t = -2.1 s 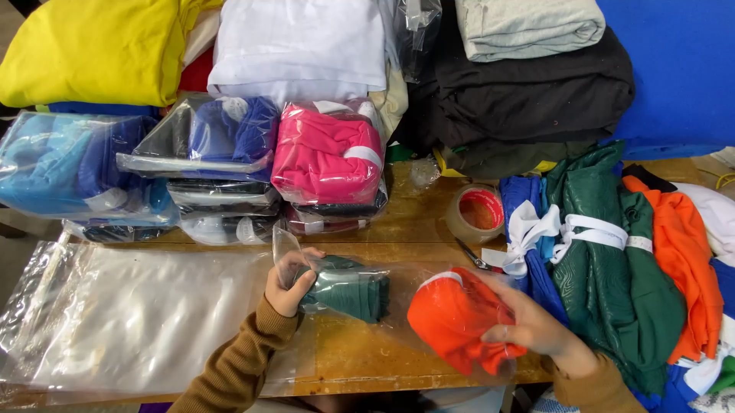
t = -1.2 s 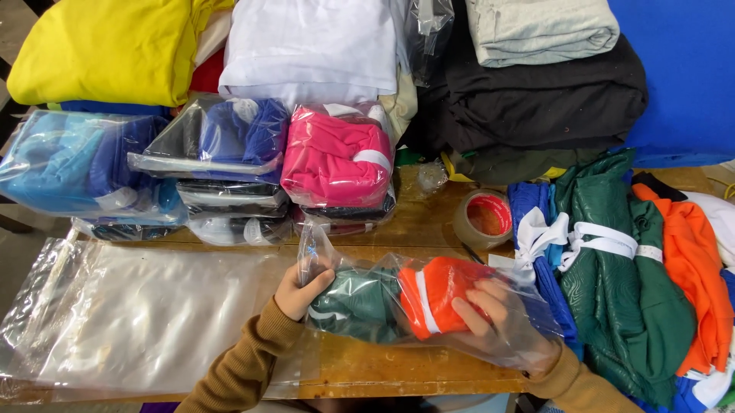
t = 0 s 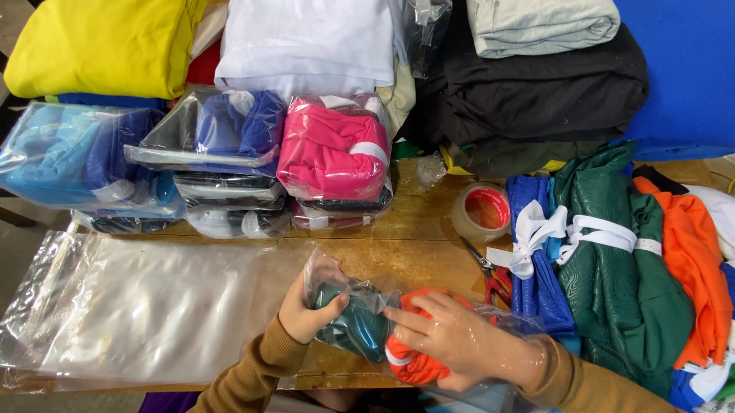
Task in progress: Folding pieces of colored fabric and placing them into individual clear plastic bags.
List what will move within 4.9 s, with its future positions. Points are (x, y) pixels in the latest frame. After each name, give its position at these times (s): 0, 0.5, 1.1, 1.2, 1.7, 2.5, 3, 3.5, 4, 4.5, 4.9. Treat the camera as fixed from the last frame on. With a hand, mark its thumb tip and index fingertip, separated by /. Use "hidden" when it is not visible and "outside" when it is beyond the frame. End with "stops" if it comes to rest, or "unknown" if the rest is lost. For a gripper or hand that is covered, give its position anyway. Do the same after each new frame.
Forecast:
clear plastic bag: (413, 329) (422, 320) (405, 298) (407, 297) (398, 287) (377, 276) (366, 275) (380, 283) (384, 287) stops
rolled dark green fabric bundle: (356, 324) (359, 319) (351, 320) (353, 320) (348, 308) (318, 289) (318, 289) (320, 296) (324, 305) (327, 312) (329, 310)
orange fabric bundle with white tie: (423, 338) (436, 317) (411, 298) (415, 297) (407, 287) (384, 268) (372, 268) (384, 281) (381, 277) (382, 280) (382, 272)
left hand: (348, 297)/(340, 273) (347, 296)/(339, 273) (335, 284)/(335, 288) (338, 279)/(336, 284) (348, 254)/(318, 244) (473, 314)/(456, 305) (456, 334)/(461, 292) (315, 270)/(302, 239) (313, 271)/(311, 244) (318, 276)/(317, 254) (314, 274)/(314, 255)
right hand: (439, 382)/(400, 334) (434, 354)/(468, 320) (413, 318)/(408, 254) (411, 314)/(407, 253) (393, 306)/(400, 244) (402, 300)/(404, 251) (388, 314)/(385, 251) (386, 305)/(399, 257) (388, 291)/(382, 258) (384, 308)/(366, 323) (389, 314)/(380, 302)

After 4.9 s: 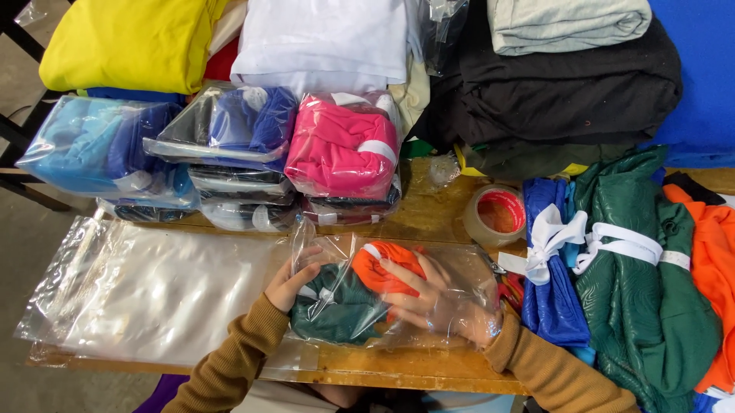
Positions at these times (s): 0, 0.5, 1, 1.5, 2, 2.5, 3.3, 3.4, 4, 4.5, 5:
clear plastic bag: (393, 289) (392, 290) (389, 294) (389, 296) (387, 295) (391, 302) (393, 304) (395, 304) (396, 298) (391, 303) (390, 300)
rolled dark green fabric bundle: (335, 304) (341, 308) (347, 320) (347, 317) (347, 322) (350, 328) (350, 328) (352, 327) (353, 323) (352, 332) (351, 317)
orange fabric bundle with white tie: (388, 270) (390, 264) (389, 268) (394, 266) (401, 263) (399, 271) (411, 269) (414, 266) (413, 259) (407, 267) (415, 276)
left hand: (320, 268)/(321, 249) (325, 279)/(324, 258) (327, 285)/(329, 267) (324, 283)/(327, 264) (319, 293)/(322, 269) (326, 303)/(338, 272) (313, 279)/(342, 254) (324, 282)/(346, 261) (323, 296)/(353, 256) (321, 296)/(351, 260) (312, 273)/(329, 254)
right hand: (393, 312)/(384, 299) (393, 300)/(381, 289) (395, 304)/(373, 298) (391, 294)/(384, 285) (394, 295)/(403, 285) (411, 304)/(384, 306) (408, 311)/(400, 301) (413, 303)/(401, 289) (384, 294)/(381, 279) (391, 341)/(389, 314) (400, 321)/(422, 266)

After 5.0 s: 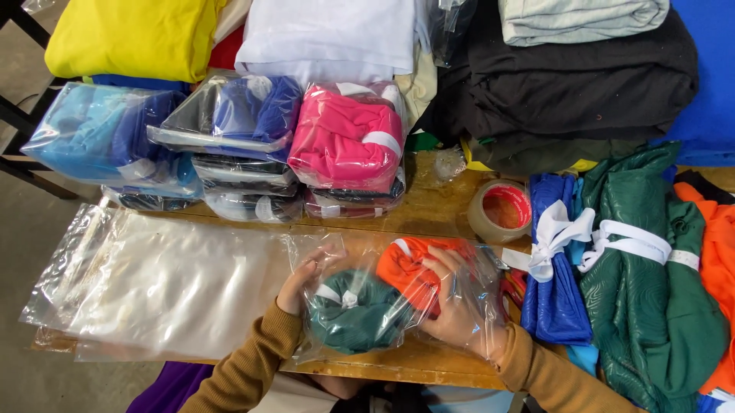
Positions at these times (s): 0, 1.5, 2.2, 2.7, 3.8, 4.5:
clear plastic bag: (393, 294) (391, 286) (386, 286) (386, 286) (386, 295) (379, 280)
rolled dark green fabric bundle: (354, 310) (332, 297) (332, 297) (332, 297) (332, 297) (325, 292)
orange fabric bundle with white tie: (419, 271) (403, 267) (392, 274) (393, 275) (374, 269) (367, 257)
left hand: (316, 265)/(333, 247) (495, 327)/(497, 337) (486, 359)/(479, 361) (460, 347)/(468, 343) (325, 293)/(324, 271) (314, 269)/(309, 249)
right hand: (403, 315)/(426, 261) (427, 286)/(425, 249) (416, 297)/(414, 257) (435, 293)/(406, 280) (395, 293)/(389, 253) (395, 288)/(389, 270)

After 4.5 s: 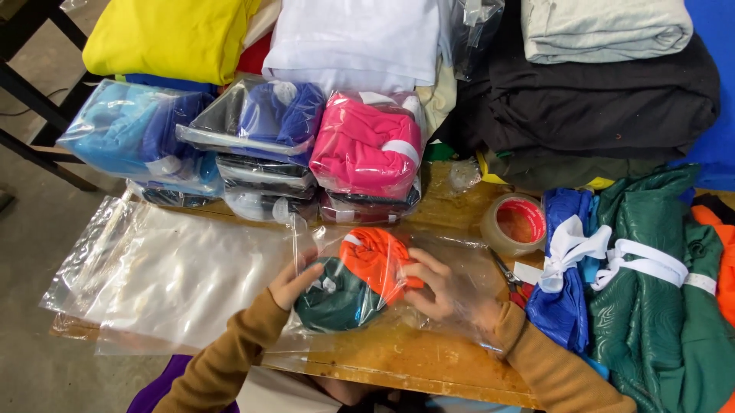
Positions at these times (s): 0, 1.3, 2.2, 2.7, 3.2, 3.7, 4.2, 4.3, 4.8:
clear plastic bag: (390, 287) (395, 308) (392, 306) (401, 305) (394, 303) (399, 306) stops
rolled dark green fabric bundle: (335, 296) (337, 337) (349, 311) (357, 300) stops
orange fabric bundle with white tie: (379, 263) (383, 288) (500, 286) (518, 285) (605, 293) (675, 290) outside outside outside
left hand: (328, 272)/(323, 252) (308, 226)/(375, 253) (294, 254)/(335, 227) (312, 263)/(343, 232) (308, 256)/(339, 232) (310, 258)/(340, 237) (317, 259)/(343, 235) stops
right hand: (406, 295)/(401, 278) (409, 313)/(402, 270) (517, 306)/(523, 269) (513, 325)/(546, 255) (600, 340)/(660, 292) unknown

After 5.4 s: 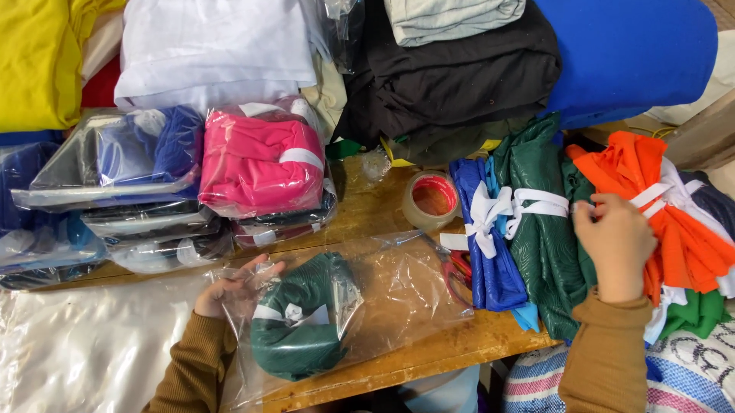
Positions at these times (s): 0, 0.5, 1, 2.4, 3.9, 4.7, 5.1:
clear plastic bag: (348, 307) (346, 308) (347, 307) (343, 312) (334, 334) stops
rolled dark green fabric bundle: (300, 317) (298, 317) (298, 317) (301, 317) (300, 344) stops
small matte green fabric bundle: (581, 212) (612, 228) (680, 186) (411, 251) (357, 243) (330, 243) (341, 261)
left hand: (247, 292)/(265, 257) (241, 290)/(265, 256) (241, 286)/(265, 257) (201, 281)/(220, 245) (369, 302)/(337, 201) (322, 267)/(305, 201) (343, 295)/(311, 186)
right hand: (590, 204)/(597, 201) (632, 199)/(646, 188) (717, 188)/(725, 164) (443, 216)/(426, 183) (356, 269)/(348, 209) (368, 301)/(357, 200) (345, 289)/(324, 229)

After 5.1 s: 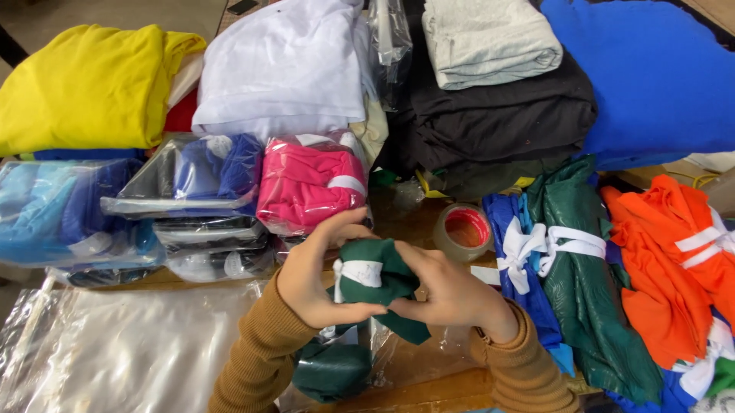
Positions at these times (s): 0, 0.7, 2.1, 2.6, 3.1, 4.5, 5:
small matte green fabric bundle: (381, 281) (346, 269) (316, 262) (319, 258) (321, 260) (313, 264) (319, 268)
large shiny green fabric bundle: (578, 262) (578, 262) (649, 230) (602, 274) (566, 215) stops
light blue fabric bundle: (527, 218) (527, 218) (527, 218) (527, 218) (533, 199) (677, 232) hidden
left hand: (386, 312)/(363, 209) (326, 250)/(352, 230) (267, 223)/(309, 204) (270, 221)/(314, 205) (270, 219)/(313, 200) (260, 224)/(312, 208) (268, 232)/(325, 210)
right hand: (383, 309)/(367, 249) (429, 303)/(413, 268) (645, 245)/(703, 205) (557, 215)/(547, 215) (523, 222)/(547, 225) outside unknown

